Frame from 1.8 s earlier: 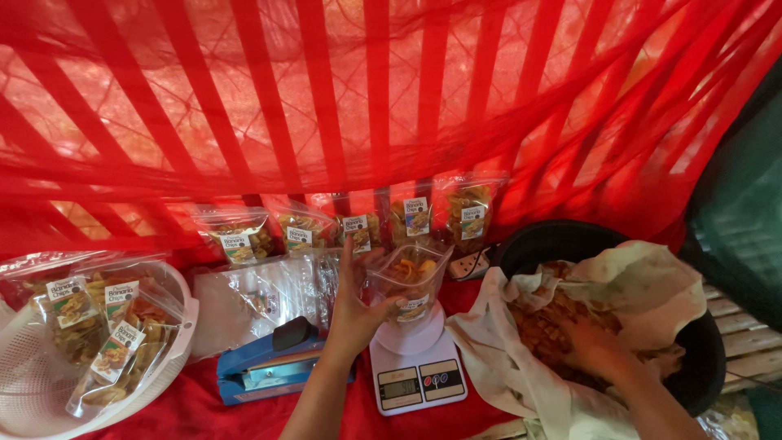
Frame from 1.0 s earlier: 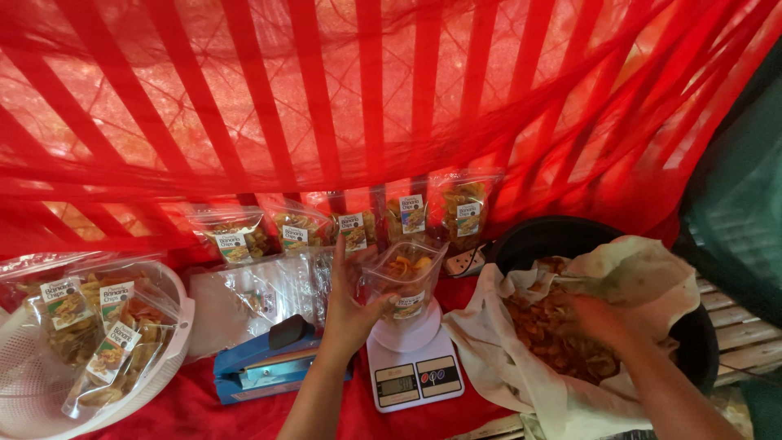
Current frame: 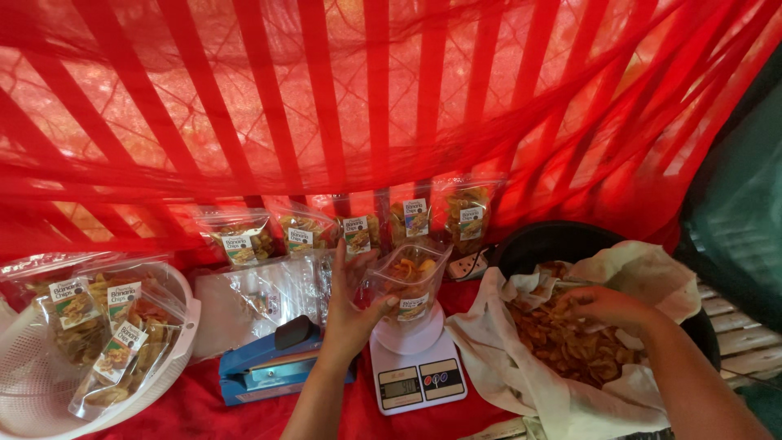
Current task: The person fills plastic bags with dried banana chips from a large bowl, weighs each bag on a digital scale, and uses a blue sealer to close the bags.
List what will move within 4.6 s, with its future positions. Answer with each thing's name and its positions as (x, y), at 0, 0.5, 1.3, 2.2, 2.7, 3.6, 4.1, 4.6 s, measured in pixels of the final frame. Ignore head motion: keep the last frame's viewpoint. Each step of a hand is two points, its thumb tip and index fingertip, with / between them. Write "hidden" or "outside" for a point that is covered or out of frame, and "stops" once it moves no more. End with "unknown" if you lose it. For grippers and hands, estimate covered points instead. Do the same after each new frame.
left hand: (397, 302)/(341, 240) (400, 302)/(344, 240) (379, 284)/(371, 256) (366, 283)/(363, 259) (365, 281)/(362, 258) (363, 281)/(360, 259) (374, 283)/(369, 260) (370, 281)/(366, 259)
right hand: (570, 312)/(559, 306) (574, 305)/(562, 289) (426, 250)/(420, 237) (568, 353)/(566, 317) (578, 310)/(568, 292) (603, 328)/(594, 315) (470, 241)/(457, 226) (480, 237)/(472, 227)

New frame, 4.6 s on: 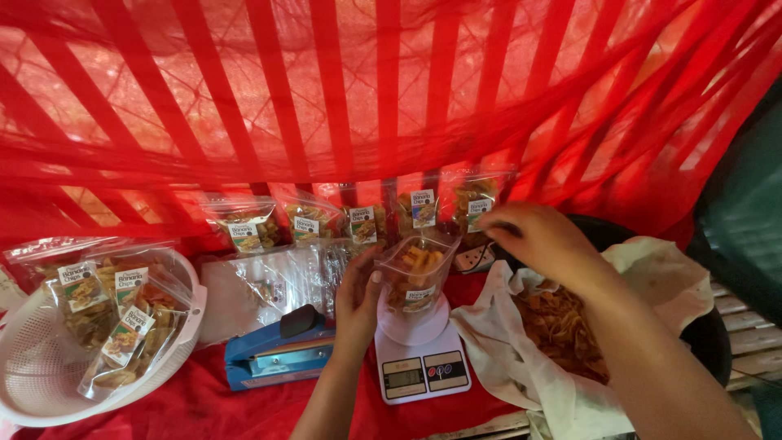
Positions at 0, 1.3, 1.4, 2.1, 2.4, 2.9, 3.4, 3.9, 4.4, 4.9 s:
banana chip: hidden (579, 299) (576, 294) (404, 246) hidden hidden hidden hidden hidden hidden
left hand: (379, 274)/(376, 252) (374, 276)/(372, 253) (375, 276)/(373, 254) (379, 280)/(377, 257) (380, 280)/(377, 257) (404, 254)/(395, 246) (418, 250)/(414, 245) (427, 277)/(421, 259) (412, 284)/(417, 246) (409, 285)/(412, 250)
right hand: (492, 232)/(484, 222) (590, 307)/(577, 285) (585, 299)/(573, 278) (420, 251)/(387, 233) (495, 245)/(481, 227) (600, 364)/(588, 344) (602, 367)/(599, 347) (587, 382)/(586, 354) (597, 375)/(592, 345) (592, 334)/(585, 325)

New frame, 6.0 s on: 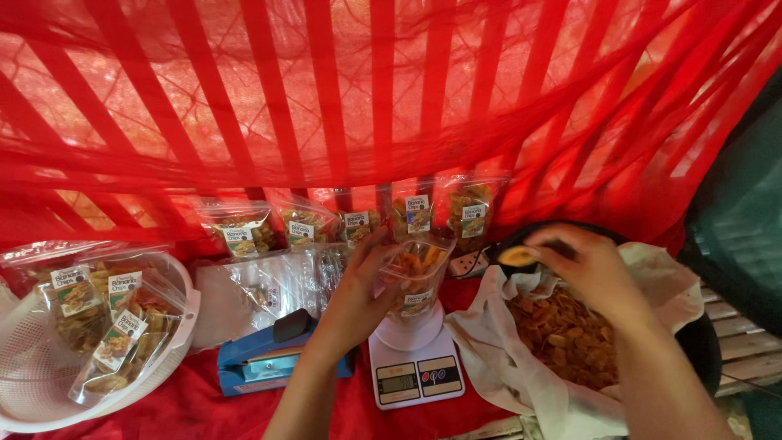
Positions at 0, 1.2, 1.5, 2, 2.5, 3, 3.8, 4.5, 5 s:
left hand: (405, 286)/(405, 244) (401, 280)/(399, 246) (403, 279)/(403, 243) (402, 280)/(407, 248) (401, 282)/(405, 250) (397, 280)/(398, 246) (400, 277)/(396, 238) (405, 282)/(403, 258) (396, 284)/(392, 267)
right hand: (532, 251)/(531, 240) (571, 300)/(570, 294) (569, 304)/(567, 297) (567, 345)/(563, 327) (551, 309)/(547, 300) (507, 241)/(500, 229) (483, 238)/(468, 224) (459, 264)/(431, 242) (456, 276)/(435, 261)

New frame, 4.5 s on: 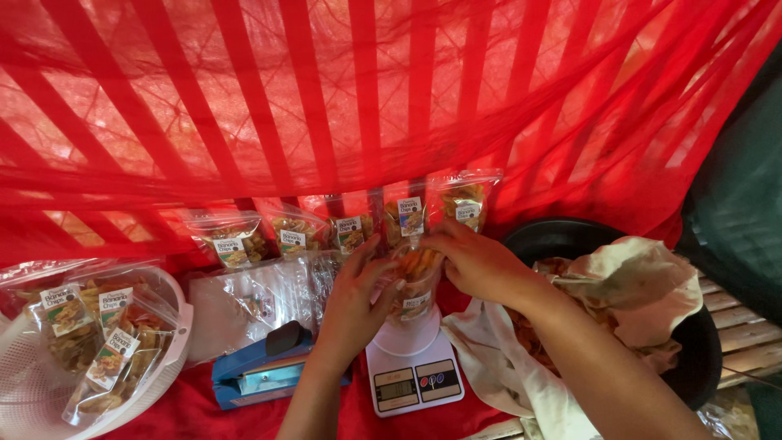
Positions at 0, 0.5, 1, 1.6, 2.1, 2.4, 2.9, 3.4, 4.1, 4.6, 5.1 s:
clear labeled zip bag of banana chips: (413, 282) (407, 287) (408, 292) (410, 302) (399, 269) (398, 273) (400, 272) (414, 300) (408, 311) stops
left hand: (396, 286)/(394, 262) (388, 289)/(383, 272) (388, 286)/(372, 279) (386, 285)/(383, 267) (361, 303)/(384, 293) (363, 313)/(375, 296) (359, 309)/(378, 297) (407, 318)/(344, 279) (403, 303)/(379, 246) (409, 305)/(386, 246) (411, 316)/(393, 253)
right hand: (451, 266)/(421, 245) (448, 278)/(427, 264) (446, 277)/(442, 267) (418, 291)/(419, 279) (424, 268)/(425, 253) (424, 268)/(424, 253) (413, 264)/(416, 252) (417, 285)/(414, 272) (421, 312)/(402, 284) (428, 310)/(417, 282) (408, 318)/(402, 289)

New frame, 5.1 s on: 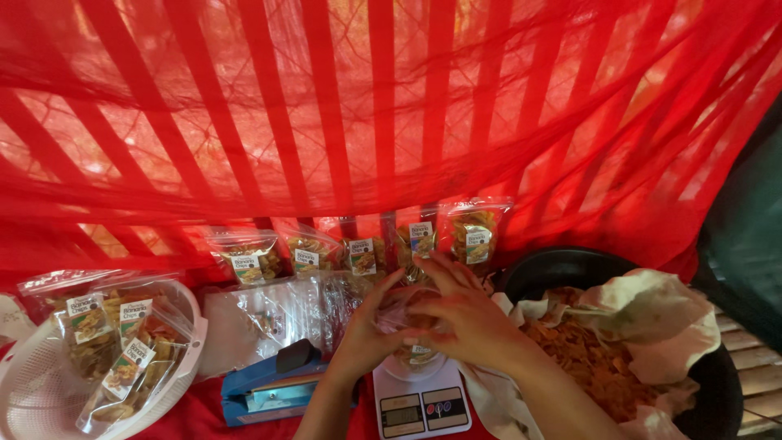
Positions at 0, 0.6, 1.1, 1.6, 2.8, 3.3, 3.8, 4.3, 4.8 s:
left hand: (420, 336)/(403, 271) (409, 317)/(405, 283) (403, 311)/(406, 286) (402, 312)/(406, 292) (420, 313)/(420, 303) (389, 316)/(396, 304) (390, 315)/(391, 306) (383, 311)/(377, 296) (430, 323)/(420, 311)
right hand: (417, 338)/(411, 308) (452, 310)/(450, 298) (452, 301)/(449, 294) (449, 304)/(443, 297) (450, 310)/(440, 306) (451, 313)/(442, 308) (445, 313)/(442, 309) (449, 311)/(447, 309) (439, 318)/(436, 314)

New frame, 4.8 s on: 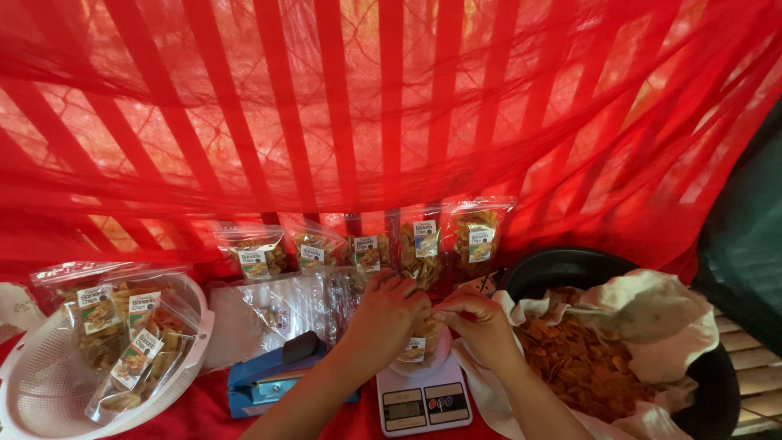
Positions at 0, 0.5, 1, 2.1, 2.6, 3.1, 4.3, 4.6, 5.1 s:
clear labeled zip bag of banana chips: (422, 337) (421, 339) (417, 341) (423, 393) (389, 404) (332, 429) (317, 424) stops
left hand: (430, 322)/(421, 310) (387, 319)/(382, 309) (416, 327)/(414, 312) (390, 350)/(376, 356) (386, 431)/(372, 365) (325, 439)/(313, 399) (305, 415)/(305, 401) stops
right hand: (440, 319)/(436, 314) (454, 315)/(450, 315) (451, 314)/(442, 309) (477, 346)/(468, 339) (432, 352)/(421, 357) (369, 372)/(363, 363) (325, 363)/(306, 351) stops

